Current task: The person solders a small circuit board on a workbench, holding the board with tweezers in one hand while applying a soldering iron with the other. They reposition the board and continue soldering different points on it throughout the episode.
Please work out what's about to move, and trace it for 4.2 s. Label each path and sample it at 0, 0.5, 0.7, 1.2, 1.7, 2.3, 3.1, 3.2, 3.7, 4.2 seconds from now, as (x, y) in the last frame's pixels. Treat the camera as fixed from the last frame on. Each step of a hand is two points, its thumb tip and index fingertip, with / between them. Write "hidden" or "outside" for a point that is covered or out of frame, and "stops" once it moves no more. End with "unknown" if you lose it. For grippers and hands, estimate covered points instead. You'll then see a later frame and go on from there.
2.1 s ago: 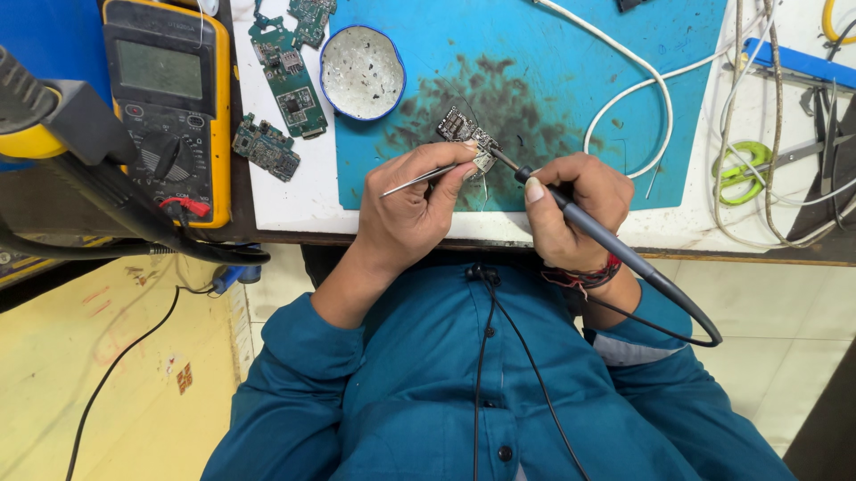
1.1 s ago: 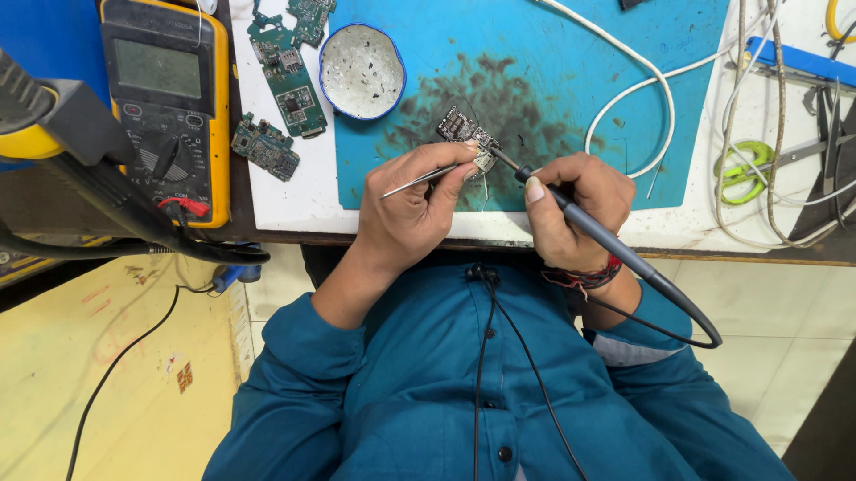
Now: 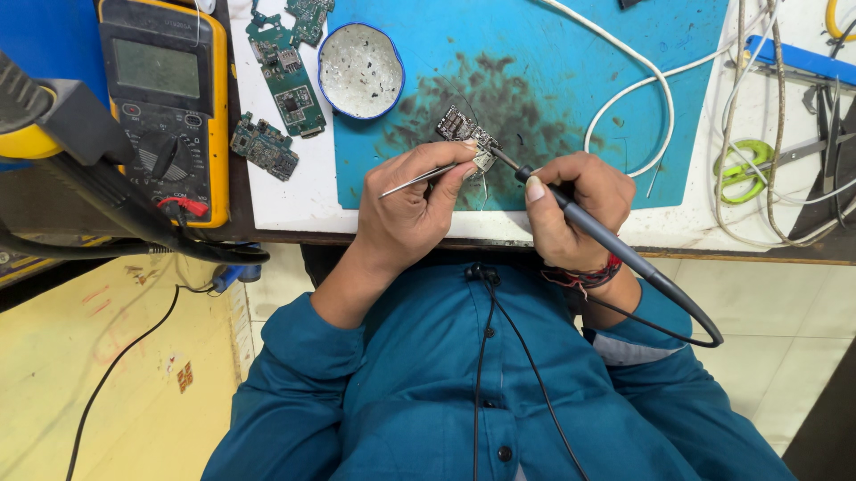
grey soldering iron: (586, 222) (587, 222) (588, 222) (588, 222) (592, 223) (581, 220) (573, 221) (574, 221) (565, 207) (602, 207)
metal tweezers: (428, 176) (427, 175) (428, 175) (427, 175) (428, 175) (296, 120) (325, 117) (323, 120) (378, 157) (418, 156)
left hand: (473, 166)/(467, 151) (473, 166)/(467, 150) (472, 166)/(467, 151) (472, 166)/(468, 149) (472, 165)/(466, 150) (337, 95)/(330, 71) (361, 92)/(355, 70) (358, 92)/(353, 72) (428, 137)/(425, 123) (462, 148)/(463, 137)
right hand: (534, 178)/(543, 179) (536, 179)/(544, 180) (537, 180)/(545, 181) (539, 180)/(546, 180) (545, 177)/(553, 178) (536, 167)/(546, 167) (530, 169)/(540, 167) (530, 169)/(540, 167) (521, 161)/(547, 148) (552, 166)/(553, 166)

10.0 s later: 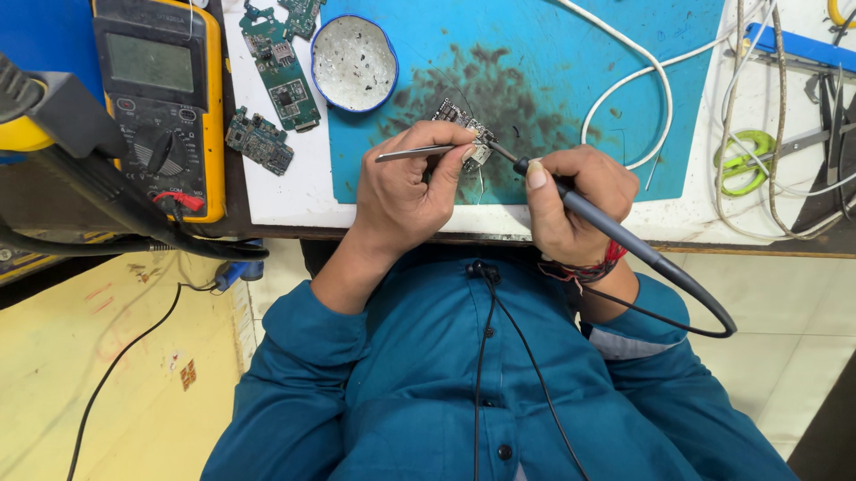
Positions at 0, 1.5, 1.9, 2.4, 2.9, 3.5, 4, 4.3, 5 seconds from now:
grey soldering iron: (591, 214) (590, 214) (589, 214) (589, 215) (582, 213) (580, 216) (582, 220) (576, 202) (586, 213)
right hand: (533, 163)/(540, 170) (534, 163)/(543, 173) (535, 163)/(544, 172) (535, 164)/(544, 173) (530, 162)/(540, 171) (529, 163)/(540, 172) (534, 166)/(545, 175) (531, 155)/(561, 143) (527, 162)/(538, 169)

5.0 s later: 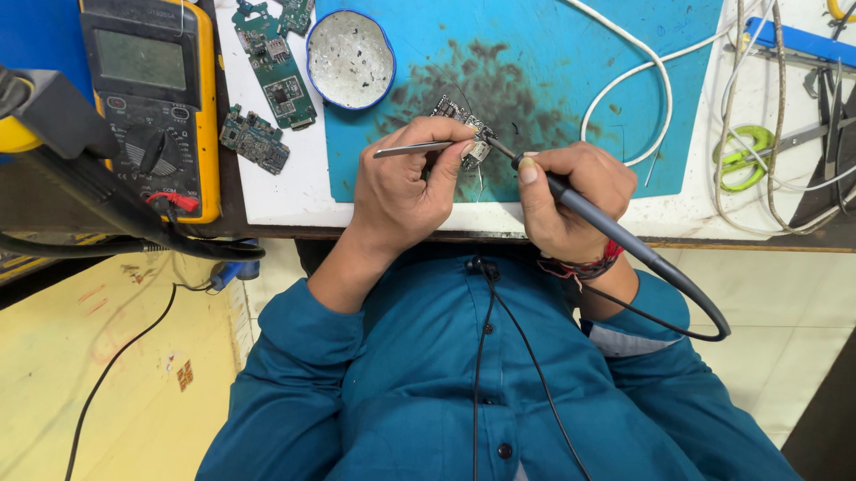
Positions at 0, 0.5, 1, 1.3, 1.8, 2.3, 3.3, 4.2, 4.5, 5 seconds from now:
grey soldering iron: (587, 210) (589, 211) (600, 211) (603, 188) (566, 206) (542, 227) (585, 218) (588, 218) (578, 200) (591, 212)
right hand: (527, 159)/(539, 166) (527, 157)/(538, 166) (545, 153)/(553, 152) (552, 131)/(560, 124) (533, 155)/(536, 142) (525, 185)/(516, 178) (540, 158)/(548, 179) (543, 157)/(551, 174) (528, 157)/(558, 139) (534, 161)/(543, 169)

